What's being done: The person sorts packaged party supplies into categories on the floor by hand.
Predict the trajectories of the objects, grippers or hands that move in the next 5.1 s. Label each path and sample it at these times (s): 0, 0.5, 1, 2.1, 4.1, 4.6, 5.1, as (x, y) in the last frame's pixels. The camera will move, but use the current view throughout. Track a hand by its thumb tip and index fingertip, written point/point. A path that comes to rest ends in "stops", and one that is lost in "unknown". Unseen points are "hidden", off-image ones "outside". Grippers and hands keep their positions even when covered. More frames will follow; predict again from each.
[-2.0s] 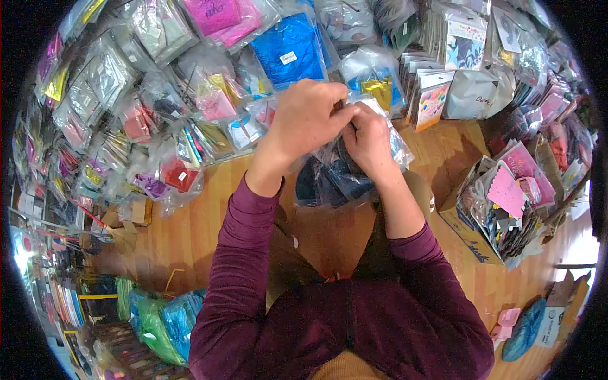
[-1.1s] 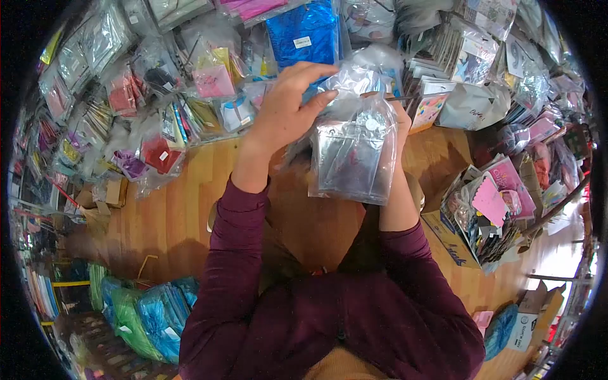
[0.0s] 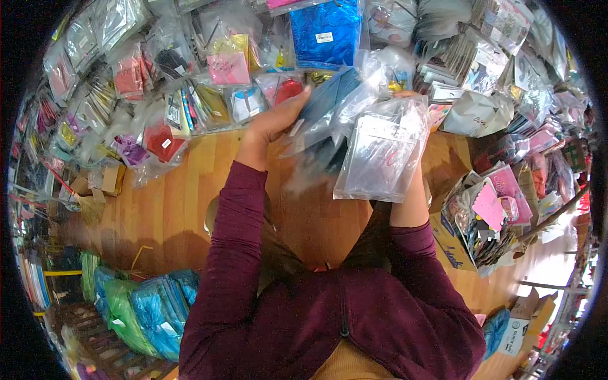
bundle of blue and silver packets on a hook: (359, 135) (336, 152) (344, 143) (349, 133) (296, 119) hidden hidden
dark gray cloth: hidden hidden hidden hidden (384, 133) (372, 171) (372, 162)
left hand: (310, 89)/(318, 97) (287, 48)/(314, 28) (301, 85)/(304, 98) (333, 102)/(334, 75) unknown
right hand: (405, 105)/(396, 99) (354, 123)/(349, 124) (382, 110)/(376, 113) (396, 102)/(386, 98) (375, 110)/(391, 69) (353, 125)/(357, 113) (384, 125)/(390, 119)

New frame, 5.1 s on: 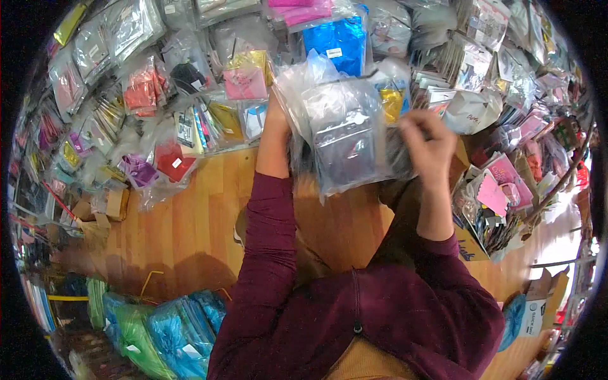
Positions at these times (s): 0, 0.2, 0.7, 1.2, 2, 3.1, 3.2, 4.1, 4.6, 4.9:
bundle of blue and silver packets on a hook: hidden hidden (324, 110) (337, 111) (364, 106) (532, 22) hidden hidden hidden hidden
dark gray cloth: (399, 154) (454, 114) (347, 133) (376, 132) (411, 117) hidden hidden hidden hidden hidden
right hand: (405, 122)/(409, 117) (479, 99)/(486, 92) (344, 130)/(353, 128) (379, 105)/(379, 83) (427, 90)/(421, 85) unknown

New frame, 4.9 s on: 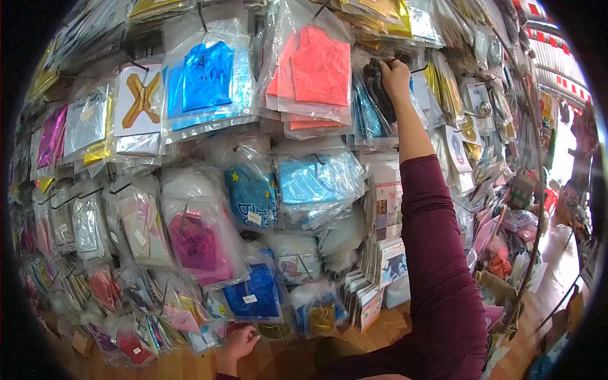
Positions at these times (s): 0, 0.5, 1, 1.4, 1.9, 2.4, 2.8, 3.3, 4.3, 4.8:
bundle of red balloon packets: (312, 68) (311, 68) (311, 63) (304, 68) (394, 140) (350, 343) (301, 347) (288, 369) (296, 378) outside
dark gray cloth: (377, 85) (362, 58) (332, 39) (342, 46) (455, 248) outside outside (322, 360) outside outside
left hand: (259, 337)/(253, 332) (249, 332)/(245, 326) (247, 334)/(242, 327) (243, 334)/(238, 329) (244, 341)/(242, 335) (241, 354)/(247, 353) (243, 341)/(248, 334) (260, 359)/(263, 352) (266, 372)/(280, 371) outside/(291, 379)
right hand: (382, 62)/(385, 62) (341, 2)/outside outside outside (465, 122)/(462, 117) (443, 302)/(422, 303) (357, 332)/(340, 344) (323, 328)/(318, 345) (316, 358)/(317, 367) outside

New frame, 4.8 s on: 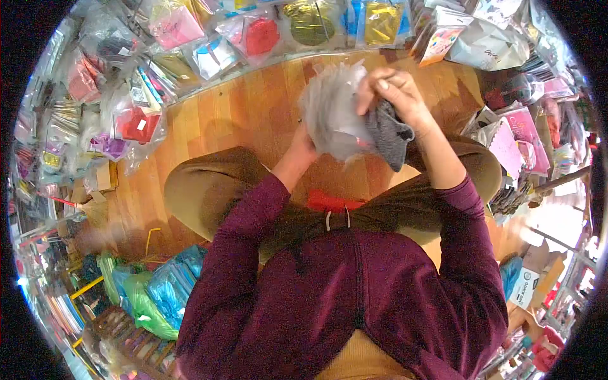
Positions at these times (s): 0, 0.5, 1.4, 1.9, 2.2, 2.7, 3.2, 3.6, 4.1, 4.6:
bundle of red balloon packets: (337, 109) (346, 111) (336, 104) (345, 105) (377, 95) (360, 117) (360, 115) (350, 122) (356, 119) (348, 126)
dark gray cloth: (389, 133) (378, 86) (362, 108) (360, 95) (384, 84) (341, 116) (340, 113) (379, 115) (326, 130) (370, 124)
left hand: (324, 104)/(338, 94) (320, 111)/(332, 92) (314, 104)/(325, 97) (322, 112)/(308, 103) (337, 123)/(322, 89) (345, 134)/(334, 106) (339, 128)/(338, 128) (336, 132)/(334, 135) (324, 126)/(325, 131) (329, 128)/(330, 133)
right hand: (378, 84)/(363, 92) (405, 79)/(403, 45) (366, 106)/(359, 92) (378, 88)/(371, 87) (398, 84)/(389, 83) (331, 130)/(334, 129) (338, 139)/(335, 126) (376, 129)/(376, 124) (335, 139)/(331, 133) (376, 122)/(375, 118)

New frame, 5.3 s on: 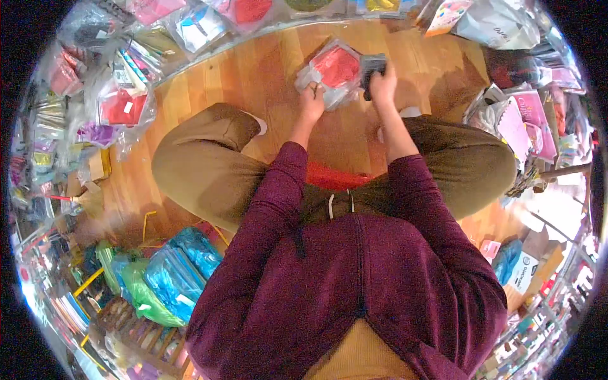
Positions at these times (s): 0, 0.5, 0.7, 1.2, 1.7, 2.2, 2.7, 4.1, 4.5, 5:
bundle of red balloon packets: (333, 72) (340, 61) (334, 66) (340, 69) (344, 68) (352, 69) (334, 70) (343, 64) stops
dark gray cloth: (372, 72) (314, 76) (355, 61) (375, 78) (350, 88) (347, 86) (362, 74) (393, 50) (306, 74) (333, 78)
small bunch of red packets: hidden hidden hidden hidden hidden hidden (306, 81) (306, 83) (292, 82) (315, 82)
left hand: (319, 85)/(321, 90) (310, 89)/(314, 98) (312, 86)/(316, 97) (306, 83)/(313, 89) (305, 82)/(315, 87) (321, 71)/(317, 76) (300, 73)/(300, 79) (303, 76)/(307, 75) (294, 81)/(301, 81) (313, 73)/(320, 76)
right hand: (376, 73)/(380, 61) (331, 88)/(329, 81) (361, 70)/(362, 69) (386, 70)/(385, 67) (351, 85)/(362, 78) (352, 80)/(349, 70) (367, 65)/(364, 59) (397, 47)/(393, 38) (309, 76)/(306, 70) (341, 73)/(337, 67)

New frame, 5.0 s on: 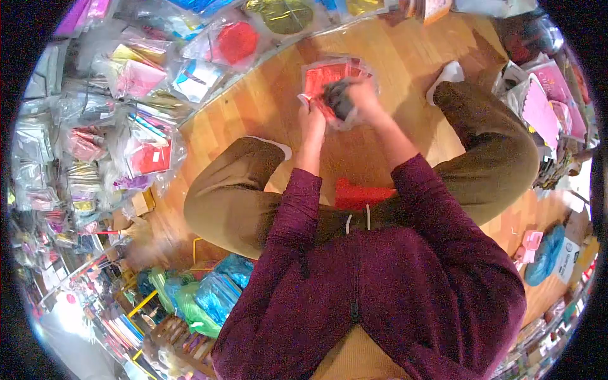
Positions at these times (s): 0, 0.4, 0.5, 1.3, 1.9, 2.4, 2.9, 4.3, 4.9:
bundle of red balloon packets: (337, 85) (337, 85) (337, 85) (337, 85) (337, 85) (337, 85) (337, 85) (337, 85) (349, 106)
dark gray cloth: (338, 98) (342, 71) (340, 74) (340, 139) (320, 106) (335, 78) (346, 80) (385, 99) (374, 105)
small bunch of red packets: (319, 108) (320, 107) (320, 106) (311, 102) (305, 116) (315, 123) stops
left hand: (315, 99)/(323, 101) (318, 100)/(323, 100) (317, 100)/(321, 100) (312, 102)/(315, 98) (310, 118)/(310, 109) (315, 117)/(310, 108) (313, 128)/(313, 123) (307, 115)/(310, 118) (308, 116)/(311, 117)
right hand: (345, 90)/(340, 85) (339, 65)/(341, 53) (340, 73)/(340, 57) (339, 132)/(328, 121) (322, 122)/(317, 121) (339, 88)/(334, 78) (343, 96)/(338, 87) (379, 79)/(388, 80) (374, 102)/(380, 95)

